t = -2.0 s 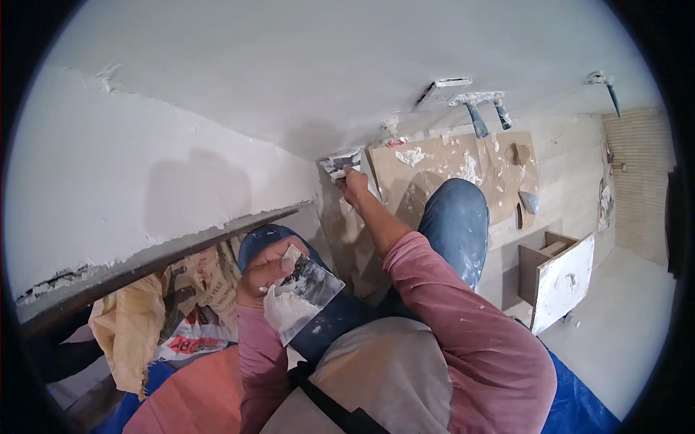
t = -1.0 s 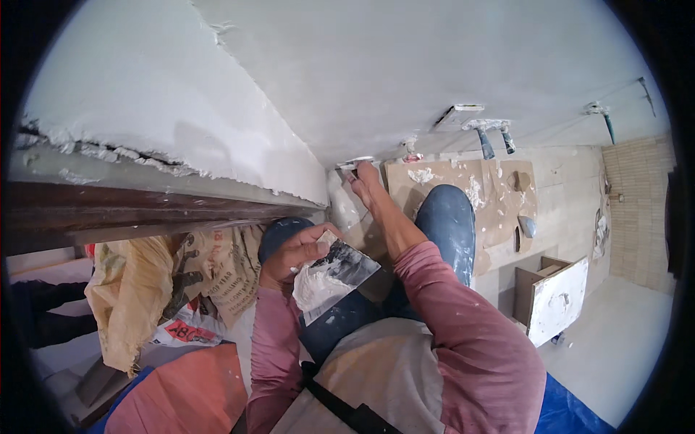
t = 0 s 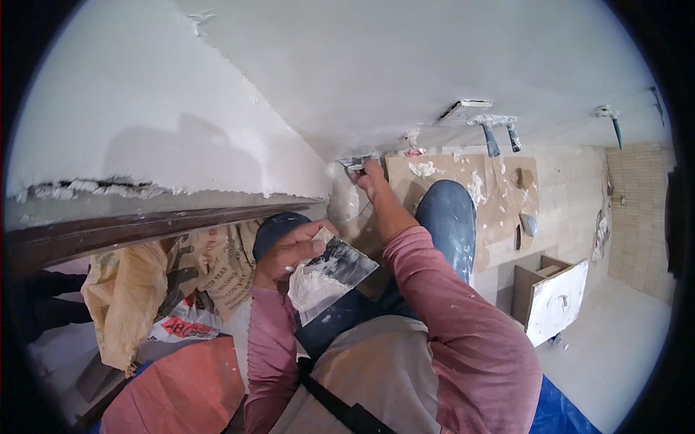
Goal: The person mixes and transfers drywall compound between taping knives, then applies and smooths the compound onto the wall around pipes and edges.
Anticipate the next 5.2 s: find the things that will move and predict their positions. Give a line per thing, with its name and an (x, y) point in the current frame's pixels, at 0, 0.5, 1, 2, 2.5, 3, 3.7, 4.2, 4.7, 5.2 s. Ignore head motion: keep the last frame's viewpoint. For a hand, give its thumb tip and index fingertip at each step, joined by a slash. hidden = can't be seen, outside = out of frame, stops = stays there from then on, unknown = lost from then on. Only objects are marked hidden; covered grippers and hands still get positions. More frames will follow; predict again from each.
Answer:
metal scraper blade with a lump of compound: (329, 276) (328, 273) (325, 274) (330, 271) (332, 269) (336, 268) (334, 269) (333, 268) (352, 258) (374, 214)
metal scraper blade with smeared edges: (357, 163) (356, 154) (351, 175) (350, 154) (357, 177) (358, 162) (358, 163) (355, 142) (421, 177) (418, 239)
left hand: (321, 244)/(336, 238) (321, 242)/(336, 234) (318, 244)/(334, 235) (321, 240)/(337, 232) (323, 240)/(341, 229) (327, 238)/(344, 229) (327, 239)/(343, 229) (327, 239)/(340, 234) (335, 235)/(347, 224) (340, 217)/(345, 204)
right hand: (362, 161)/(360, 156) (357, 153)/(355, 148) (357, 175)/(357, 174) (355, 151)/(352, 147) (366, 176)/(360, 172) (359, 155)/(354, 153) (360, 163)/(356, 158) (360, 141)/(353, 132) (432, 185)/(422, 179) (425, 257)/(419, 234)

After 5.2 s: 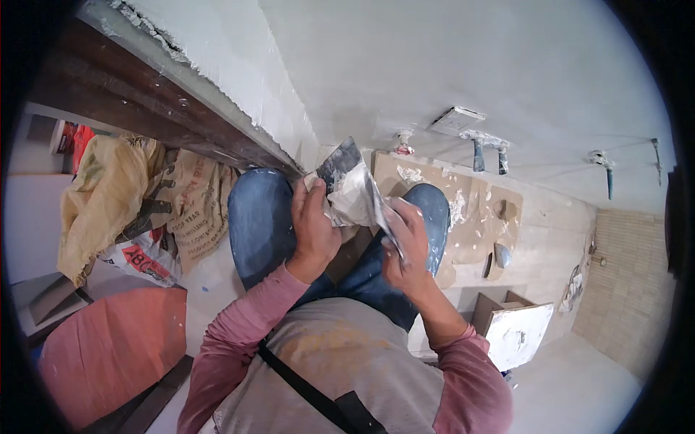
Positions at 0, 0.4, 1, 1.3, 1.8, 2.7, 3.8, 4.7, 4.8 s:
metal scraper blade with a lump of compound: (349, 187) (330, 193) (334, 217) (331, 191) (307, 180) (274, 201) stops
metal scraper blade with smeared edges: (383, 215) (411, 185) (376, 219) (366, 217) (371, 211) (358, 163) (375, 162) (368, 160) (374, 157)
left hand: (316, 180)/(324, 171) (305, 175)/(315, 163) (318, 184)/(330, 173) (307, 172)/(317, 162) (278, 170)/(285, 161) (249, 186)/(257, 176) stops
right hand: (386, 237)/(384, 207) (436, 209)/(409, 187) (400, 250)/(369, 241) (391, 249)/(363, 234) (389, 238)/(366, 221) (367, 164)/(360, 162) (383, 163)/(380, 160) (373, 160)/(372, 163) (378, 158)/(375, 160)

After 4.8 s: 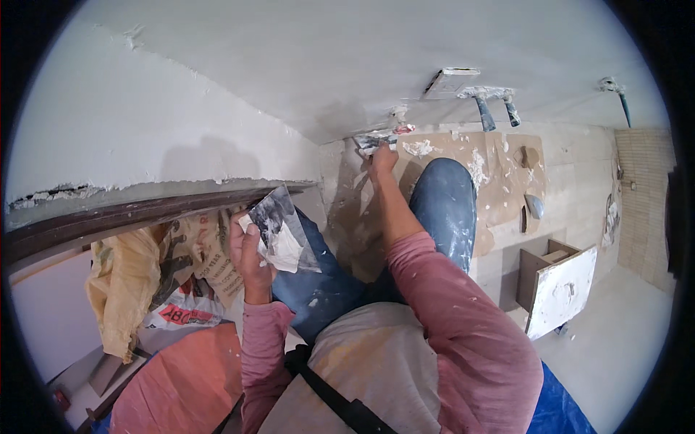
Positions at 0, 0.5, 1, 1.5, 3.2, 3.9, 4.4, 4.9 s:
metal scraper blade with smeared edges: (376, 140) (377, 139) (364, 134) (382, 140) (351, 129) (349, 147) (334, 123) (374, 143)
right hand: (380, 140)/(378, 142) (385, 138)/(383, 137) (368, 134)/(367, 136) (387, 138)/(387, 134) (352, 121)/(352, 121) (352, 146)/(351, 142) (329, 123)/(328, 120) (359, 150)/(375, 138)

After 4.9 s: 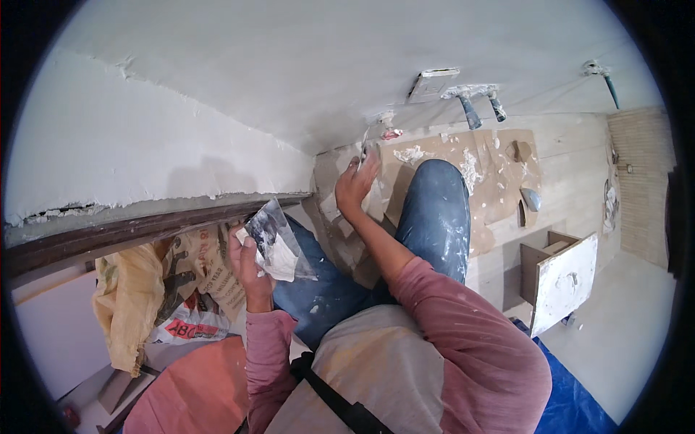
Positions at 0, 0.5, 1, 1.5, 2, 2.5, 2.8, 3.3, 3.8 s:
metal scraper blade with smeared edges: (365, 150) (372, 119) (356, 132) (366, 121) (365, 127) (363, 110) (349, 140) (350, 125) (363, 140)
right hand: (351, 157)/(365, 145) (365, 115)/(383, 117) (349, 137)/(366, 134) (376, 110)/(371, 112) (370, 127)/(372, 121) (353, 114)/(370, 107) (343, 149)/(360, 136) (340, 130)/(368, 119) (353, 155)/(368, 137)

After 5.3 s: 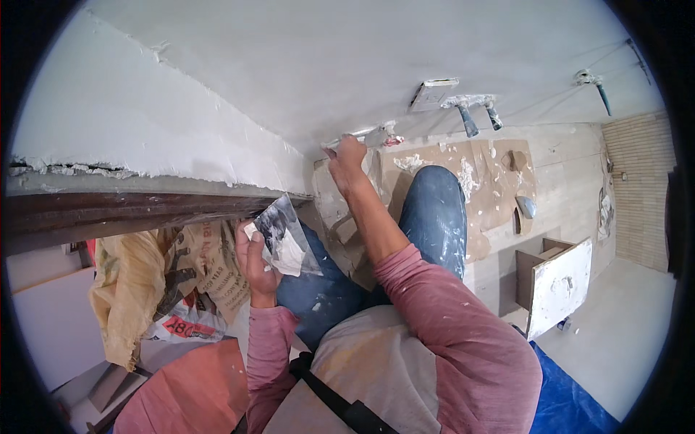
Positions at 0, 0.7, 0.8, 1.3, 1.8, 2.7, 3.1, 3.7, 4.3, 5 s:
metal scraper blade with a lump of compound: (283, 237) (327, 202) (329, 199) (327, 218) (313, 218) (294, 238) stops
metal scraper blade with smeared edges: (351, 137) (385, 223) (371, 220) (384, 193) (376, 217) (366, 156) (366, 143) (345, 131) (382, 157) (366, 147)
left hand: (256, 235)/(261, 220) (298, 208)/(298, 195) (302, 205)/(304, 193) (298, 201)/(303, 185) (285, 208)/(289, 192) (265, 231)/(270, 220) stops
right hand: (342, 136)/(341, 131) (388, 230)/(381, 200) (385, 234)/(370, 208) (420, 203)/(380, 198) (406, 228)/(374, 227) (369, 154)/(367, 154) (355, 140)/(358, 139) (325, 133)/(333, 129) (371, 168)/(384, 155) (355, 156)/(376, 142)

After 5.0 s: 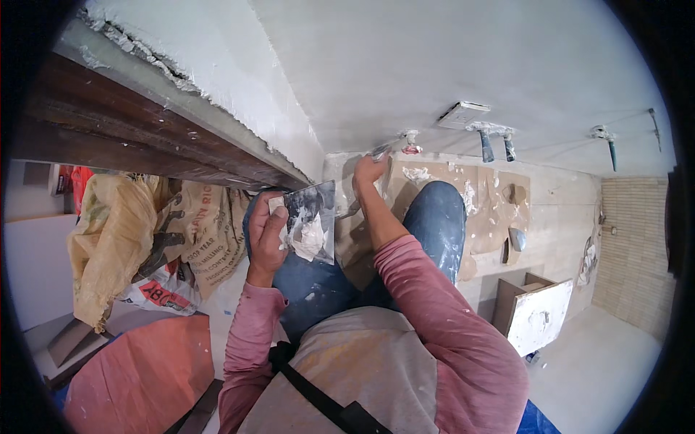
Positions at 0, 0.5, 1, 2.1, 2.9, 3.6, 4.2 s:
metal scraper blade with smeared edges: (380, 151) (375, 138) (379, 128) (369, 143) (377, 146) (391, 147) (377, 139)
right hand: (368, 156)/(391, 147) (362, 133)/(368, 127) (385, 120)/(383, 117) (360, 144)/(370, 136) (366, 160)/(371, 152) (379, 155)/(395, 148) (363, 150)/(385, 138)

